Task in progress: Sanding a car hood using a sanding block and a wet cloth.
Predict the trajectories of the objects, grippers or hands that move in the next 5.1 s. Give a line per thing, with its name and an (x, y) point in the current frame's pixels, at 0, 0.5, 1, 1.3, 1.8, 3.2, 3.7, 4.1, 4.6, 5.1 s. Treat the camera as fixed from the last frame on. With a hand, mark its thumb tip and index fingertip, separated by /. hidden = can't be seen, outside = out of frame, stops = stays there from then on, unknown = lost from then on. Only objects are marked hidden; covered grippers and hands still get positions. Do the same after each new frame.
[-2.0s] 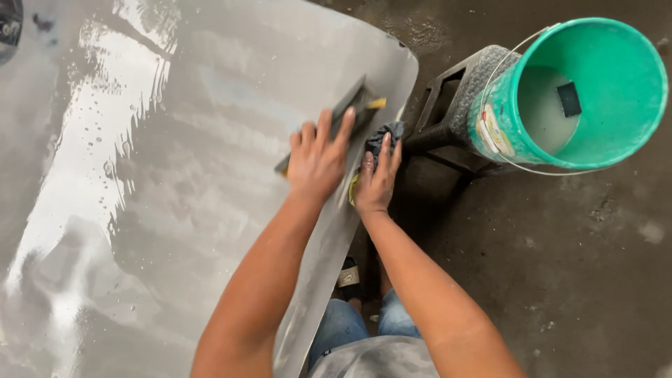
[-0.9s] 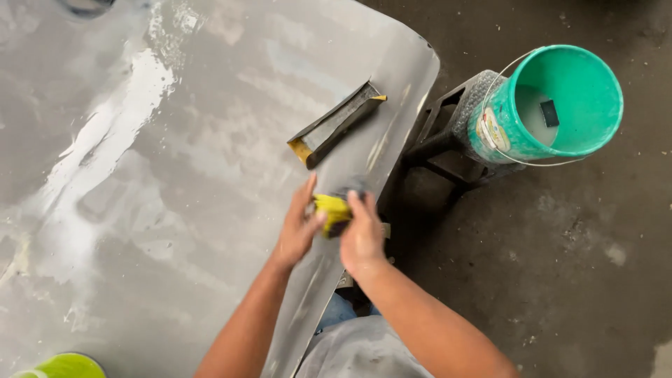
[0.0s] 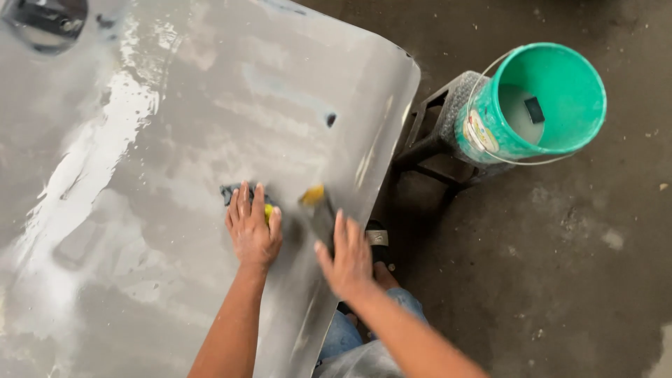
sanding block wrapped in dark sandpaper: (332, 237) (354, 160) (344, 252) (388, 143) (345, 238) (369, 189) (416, 87) (369, 196) (378, 153) (380, 71)
gray and yellow wet cloth: (249, 204) (267, 165) (282, 134) (283, 135) (283, 135) (284, 136) (285, 137) (286, 137) (285, 138) (313, 141)
left hand: (275, 210)/(259, 186) (290, 172)/(278, 151) (307, 142)/(294, 120) (308, 145)/(296, 124) (308, 144)/(294, 124) (307, 145)/(295, 127) (308, 148)/(296, 129) (309, 147)/(297, 128) (308, 150)/(297, 130) (333, 159)/(329, 130)
right hand: (317, 247)/(341, 213) (335, 161)/(354, 131) (331, 263)/(350, 236) (372, 143)/(396, 122) (330, 252)/(350, 223) (351, 195)/(379, 171) (400, 88)/(429, 76) (356, 198)/(381, 176) (361, 162)/(384, 138) (367, 78)/(384, 51)

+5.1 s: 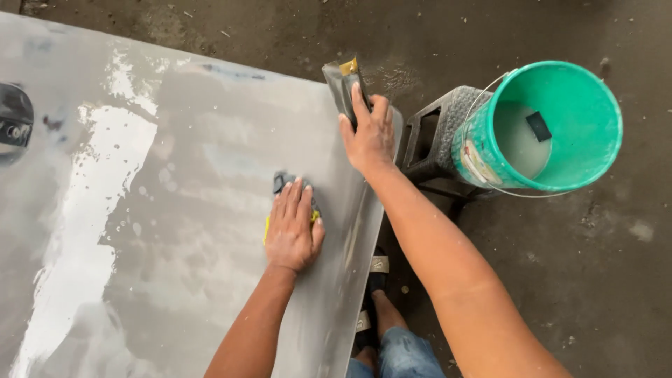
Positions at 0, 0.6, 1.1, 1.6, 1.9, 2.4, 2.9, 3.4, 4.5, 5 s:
sanding block wrapped in dark sandpaper: (355, 113) (360, 136) (339, 302) (346, 212) (348, 235) (335, 307) (362, 134) (384, 150) (350, 295) (396, 157)
gray and yellow wet cloth: (291, 204) (271, 194) (269, 196) (268, 195) (270, 195) (267, 191) (267, 194) (265, 194) stops
left hand: (317, 220)/(308, 187) (285, 205)/(272, 183) (283, 204)/(270, 184) (279, 200)/(268, 183) (279, 200)/(269, 182) (277, 198)/(267, 180) stops
right hand: (343, 120)/(358, 87) (347, 141)/(358, 104) (329, 309)/(324, 279) (330, 219)/(336, 183) (336, 248)/(339, 214) (324, 319)/(320, 288) (345, 143)/(353, 106) (371, 155)/(383, 120) (338, 299)/(363, 268) (376, 154)/(406, 129)

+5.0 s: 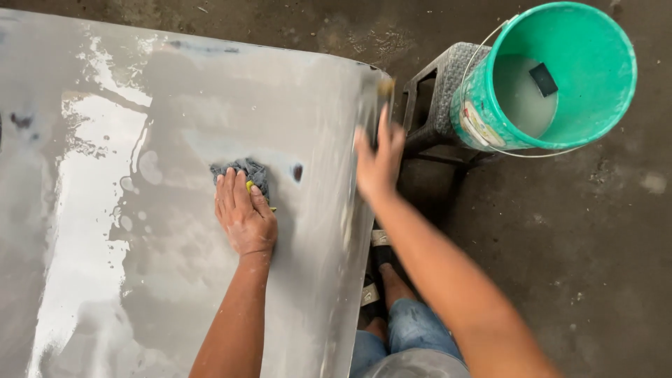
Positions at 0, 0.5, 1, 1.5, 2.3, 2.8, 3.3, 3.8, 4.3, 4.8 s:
sanding block wrapped in dark sandpaper: (378, 136) (378, 124) (349, 272) (353, 225) (368, 258) (400, 120) (386, 156) (362, 274) (359, 157) (360, 101)
right hand: (357, 135)/(386, 106) (363, 115)/(395, 88) (337, 274)/(364, 240) (340, 231)/(365, 196) (353, 263)/(377, 231) (383, 118)/(398, 91) (374, 155)/(383, 129) (349, 279)/(353, 253) (343, 167)/(348, 133) (347, 114)/(336, 85)

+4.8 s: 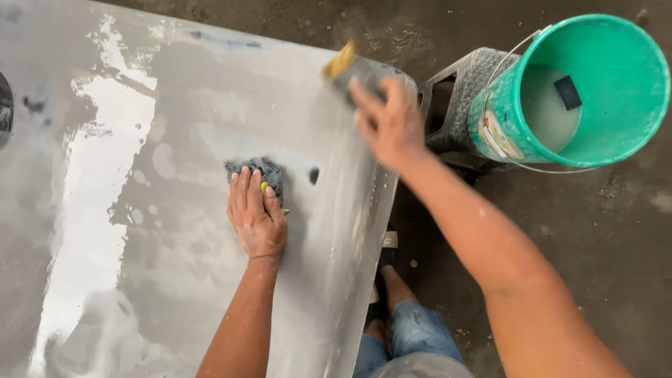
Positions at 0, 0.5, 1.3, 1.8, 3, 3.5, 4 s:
sanding block wrapped in dark sandpaper: (376, 103) (348, 252) (387, 235) (439, 198) (468, 183) (485, 170) (541, 133)
gray and yellow wet cloth: (256, 184) (255, 185) (325, 241) (377, 111) (313, 268) (325, 191) (520, 125)
left hand: (268, 190)/(257, 171) (269, 193)/(254, 174) (355, 256)/(337, 224) (395, 131)/(386, 98) (337, 287)/(313, 256) (353, 195)/(341, 173) (518, 125)/(497, 117)
right hand: (361, 115)/(353, 84) (327, 253)/(347, 252) (384, 227)/(399, 207) (437, 189)/(442, 169) (475, 165)/(466, 154) (497, 148)/(476, 144) (537, 114)/(517, 116)

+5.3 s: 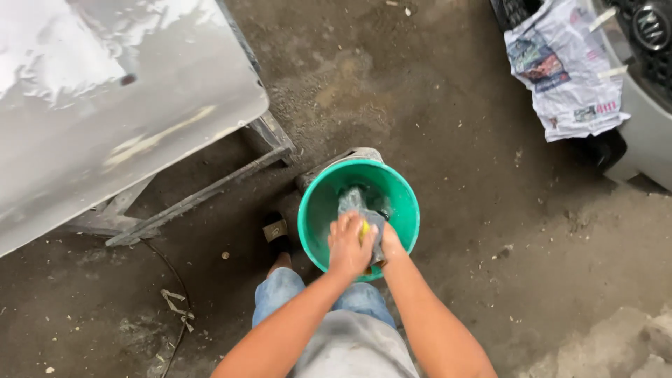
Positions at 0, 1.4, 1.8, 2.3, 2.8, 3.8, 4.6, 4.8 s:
sanding block wrapped in dark sandpaper: (365, 231) (349, 252) (29, 114) (22, 97) (37, 71) (36, 42) (34, 39) outside
gray and yellow wet cloth: (357, 223) (298, 246) outside outside outside outside outside outside
left hand: (375, 231)/(366, 221) (310, 256)/(313, 249) outside outside (8, 103)/outside outside outside outside
right hand: (366, 212)/(356, 221) (355, 232)/(343, 230) outside/(4, 74) outside/(19, 77) (31, 82)/(31, 48) (35, 54)/(32, 21) (34, 55)/(27, 21) outside

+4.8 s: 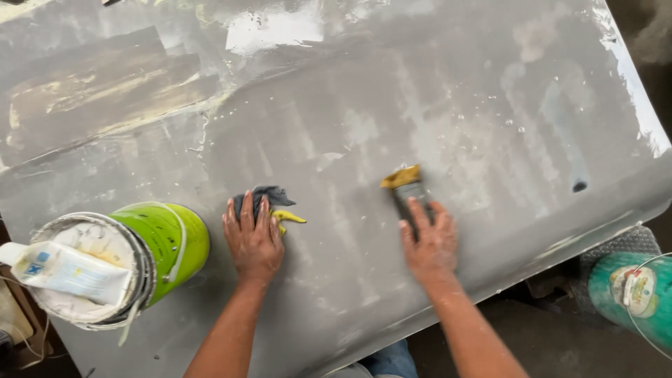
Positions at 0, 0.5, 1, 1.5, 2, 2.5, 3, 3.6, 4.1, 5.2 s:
sanding block wrapped in dark sandpaper: (417, 218) (330, 185) (304, 238) (353, 131) (402, 109) (374, 183) (357, 236) (359, 223) (399, 121) (383, 145)
gray and yellow wet cloth: (267, 208) (250, 184) (248, 192) (253, 190) (255, 189) (302, 188) (308, 188) stops
left hand: (274, 218)/(264, 197) (261, 195)/(251, 175) (264, 203)/(255, 183) (266, 201)/(256, 179) (266, 201)/(257, 179) (315, 205)/(314, 179) (318, 208)/(322, 182) (318, 203)/(324, 175) (319, 201)/(321, 176) (320, 202)/(322, 180)
right hand: (403, 225)/(413, 199) (313, 189)/(320, 161) (288, 245)/(291, 216) (336, 134)/(351, 102) (390, 104)/(406, 80) (358, 186)/(366, 158) (343, 243)/(351, 215) (345, 231)/(350, 200) (383, 117)/(401, 90) (368, 153)/(373, 123)

